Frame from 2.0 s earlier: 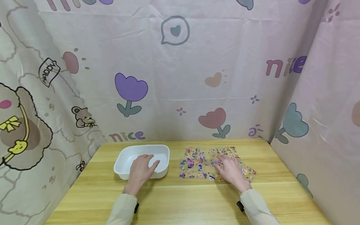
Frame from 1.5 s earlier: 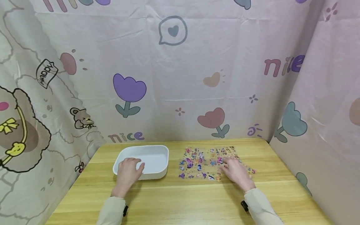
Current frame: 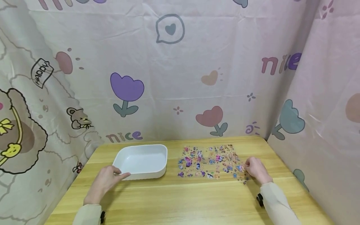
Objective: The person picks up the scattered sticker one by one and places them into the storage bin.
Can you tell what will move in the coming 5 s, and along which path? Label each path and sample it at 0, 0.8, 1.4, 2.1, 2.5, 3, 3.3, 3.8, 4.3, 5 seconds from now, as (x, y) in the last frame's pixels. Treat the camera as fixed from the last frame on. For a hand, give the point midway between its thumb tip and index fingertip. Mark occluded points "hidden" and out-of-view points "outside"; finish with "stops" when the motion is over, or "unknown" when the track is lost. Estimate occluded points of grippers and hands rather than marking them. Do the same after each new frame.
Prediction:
clear sticker sheet with blue and orange figures: (238, 170) (238, 170) (239, 169) (237, 153) (223, 151) (203, 149) (193, 149) (180, 147) (168, 151) (155, 158)
right hand: (244, 170) (245, 174) (251, 168) (251, 150) (235, 150) (214, 153) (204, 154) (189, 152) (177, 153) (158, 158)

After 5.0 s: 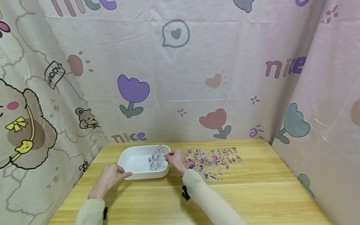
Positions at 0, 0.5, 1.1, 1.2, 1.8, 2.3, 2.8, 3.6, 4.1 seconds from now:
clear sticker sheet with blue and orange figures: (158, 158) (149, 160) (142, 165) stops
right hand: (161, 158) (152, 162) (150, 164) (150, 164) (155, 163) (166, 163) (179, 164) (207, 165) (220, 163)

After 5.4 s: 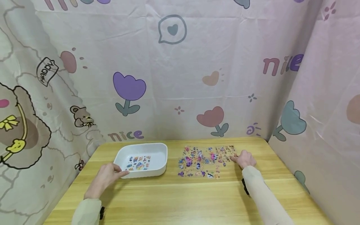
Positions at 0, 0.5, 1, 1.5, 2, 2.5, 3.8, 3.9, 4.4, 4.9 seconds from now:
clear sticker sheet with small brown figures: (227, 153) (228, 153) (229, 149) (232, 144) (229, 141) (219, 141) (199, 141) (197, 140) (184, 140) (172, 144)
right hand: (234, 161) (235, 162) (239, 154) (241, 145) (238, 143) (227, 145) (206, 146) (204, 145) (192, 145) (179, 150)

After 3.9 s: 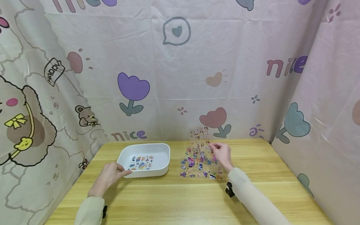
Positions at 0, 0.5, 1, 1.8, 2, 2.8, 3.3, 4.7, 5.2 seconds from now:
clear sticker sheet with small brown figures: (200, 141) (187, 141) (175, 145) (161, 150) (158, 152) (147, 157) (143, 158) (142, 162) (142, 162)
right hand: (207, 146) (195, 146) (182, 150) (167, 154) (163, 155) (150, 159) (144, 158) (152, 160) (164, 158)

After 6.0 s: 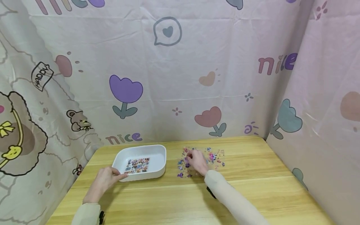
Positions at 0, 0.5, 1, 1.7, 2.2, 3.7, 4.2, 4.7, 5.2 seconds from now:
clear sticker sheet with pink and purple ponies: (212, 157) (212, 157) (212, 157) (213, 158) (214, 158) (214, 153) (210, 149) (198, 147) (185, 147)
right hand: (183, 159) (206, 155) (218, 154) (221, 156) (222, 157) (224, 148) (220, 147) (209, 145) (195, 147)

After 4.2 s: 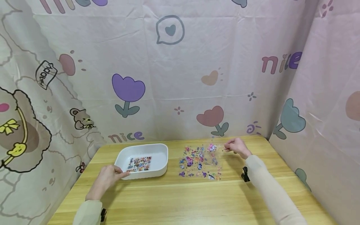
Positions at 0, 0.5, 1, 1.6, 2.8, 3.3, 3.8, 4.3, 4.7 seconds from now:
clear sticker sheet with pink and purple ponies: (212, 149) (200, 147) (187, 146) (170, 147) (151, 155) (149, 159) (147, 161) stops
right hand: (222, 147) (211, 144) (197, 146) (179, 150) (156, 157) (156, 159) (156, 162) (162, 160) (174, 162)

